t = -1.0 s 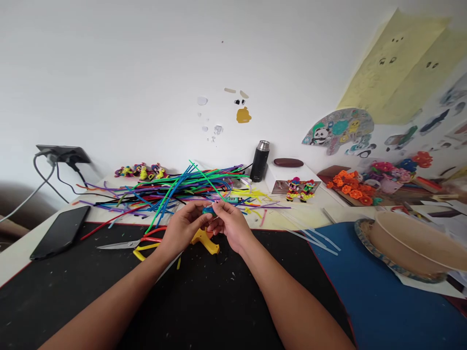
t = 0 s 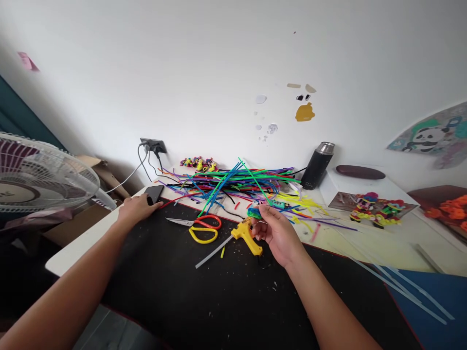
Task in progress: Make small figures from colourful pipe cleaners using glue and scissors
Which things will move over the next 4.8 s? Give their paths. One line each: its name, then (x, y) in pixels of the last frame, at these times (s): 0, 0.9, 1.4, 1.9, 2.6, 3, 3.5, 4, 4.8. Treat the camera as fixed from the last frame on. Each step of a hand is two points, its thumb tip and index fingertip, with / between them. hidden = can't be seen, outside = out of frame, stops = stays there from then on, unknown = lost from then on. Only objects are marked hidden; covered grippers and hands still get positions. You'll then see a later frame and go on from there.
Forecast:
small blue and green pipe cleaner figure: (254, 212) (248, 217) (247, 219) (245, 219) (257, 209) (251, 211) (253, 212) (253, 211) (250, 209)
left hand: (164, 201)/(151, 200) (165, 194)/(150, 193) (138, 203)/(139, 204) (154, 189)/(152, 187) (265, 214)/(263, 206) (258, 213)/(254, 210) (257, 211)/(253, 210) (257, 211)/(249, 212) (253, 207)/(249, 204)
right hand: (259, 205)/(256, 212) (253, 208)/(250, 217) (250, 209)/(249, 219) (250, 209)/(248, 219) (263, 201)/(261, 211) (255, 205)/(256, 213) stops

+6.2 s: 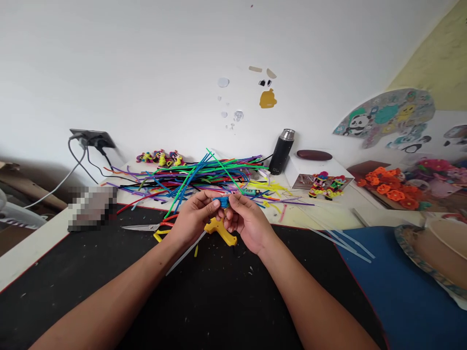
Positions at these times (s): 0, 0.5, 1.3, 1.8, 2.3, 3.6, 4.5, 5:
small blue and green pipe cleaner figure: (223, 202) (220, 198) (222, 200) (210, 191) (194, 180) (176, 175) (176, 176) (162, 170)
scissors with red and yellow handles: (156, 227) (156, 227) (156, 227) (156, 227) (156, 227) (156, 227) (150, 229) (200, 188)
left hand: (223, 202)/(222, 199) (223, 202)/(215, 197) (223, 204)/(216, 199) (214, 195)/(208, 183) (197, 184)/(192, 178) (181, 180)/(180, 173) (181, 178)/(180, 172) (168, 173)/(160, 159)
right hand: (231, 194)/(230, 208) (236, 190)/(228, 198) (229, 196)/(230, 201) (225, 198)/(226, 202) (207, 230)/(214, 221) (174, 235)/(178, 232) (159, 254)/(169, 248) (195, 197)/(202, 194)

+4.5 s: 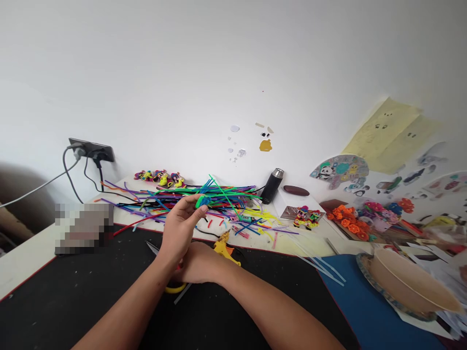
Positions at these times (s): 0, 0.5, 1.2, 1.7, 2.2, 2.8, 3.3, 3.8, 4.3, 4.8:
small blue and green pipe cleaner figure: (202, 202) (191, 196) (207, 208) stops
scissors with red and yellow handles: (158, 253) (216, 213) (232, 220) (228, 222) (220, 222) stops
left hand: (209, 205)/(203, 199) (199, 200)/(189, 187) (216, 213)/(207, 206) (215, 215)/(206, 207) (215, 214)/(207, 207) stops
right hand: (167, 280)/(176, 274) (216, 222)/(216, 219) (240, 221)/(226, 221) (225, 229)/(224, 223) (221, 237)/(220, 229) (221, 238)/(220, 229) (220, 236)/(220, 229) (222, 237)/(220, 229) (223, 238)/(221, 234) (224, 238)/(222, 237)

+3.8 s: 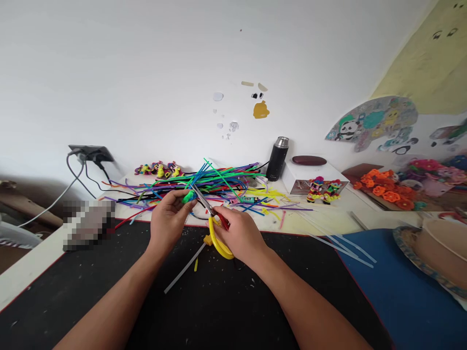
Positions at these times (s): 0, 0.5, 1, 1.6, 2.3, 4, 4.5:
scissors with red and yellow handles: (209, 208) (209, 208) (210, 209) (220, 204) (225, 198) (216, 209) (213, 208)
right hand: (211, 224)/(209, 215) (212, 224)/(210, 220) (213, 224)/(212, 223) (212, 214)/(213, 211) (233, 193)/(215, 198) (205, 221)/(210, 214) (207, 223)/(212, 214)

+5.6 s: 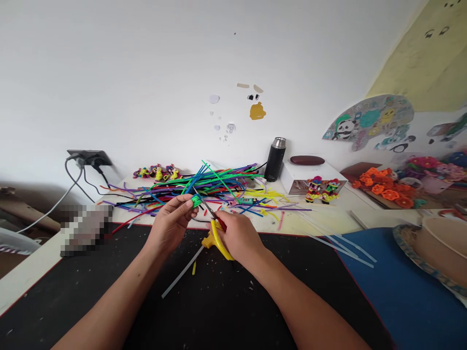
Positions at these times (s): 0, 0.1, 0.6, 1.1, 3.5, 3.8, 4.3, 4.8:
small blue and green pipe cleaner figure: (196, 200) (196, 200) (194, 200) (192, 199) (182, 207) (202, 205) (217, 213) (213, 214)
scissors with red and yellow handles: (212, 213) (212, 213) (224, 200) (217, 213) (140, 258) stops
left hand: (193, 202)/(191, 197) (193, 202)/(192, 197) (192, 201)/(192, 198) (191, 201)/(186, 195) (175, 210)/(182, 202) (197, 204)/(200, 202) (213, 211)/(215, 213) (216, 217)/(215, 214)
right hand: (209, 226)/(212, 226) (208, 225)/(212, 224) (222, 203)/(209, 205) (203, 221)/(210, 219) (178, 232)/(182, 234) (218, 205)/(215, 208) (214, 217)/(213, 214) (215, 214)/(213, 215)

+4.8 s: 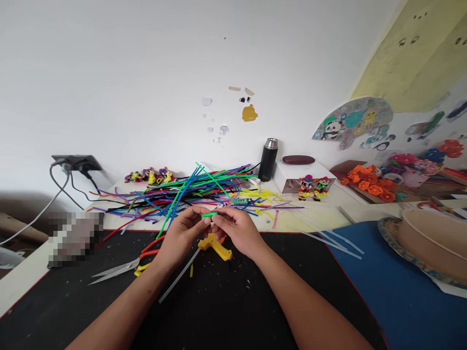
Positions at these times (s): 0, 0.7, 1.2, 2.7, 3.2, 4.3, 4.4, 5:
right hand: (211, 216)/(209, 217) (212, 214)/(209, 216) (214, 213)/(214, 219) (214, 212)/(214, 216) (216, 210)/(216, 217) (217, 209)/(216, 217) (219, 207)/(218, 219) (220, 207)/(218, 219)

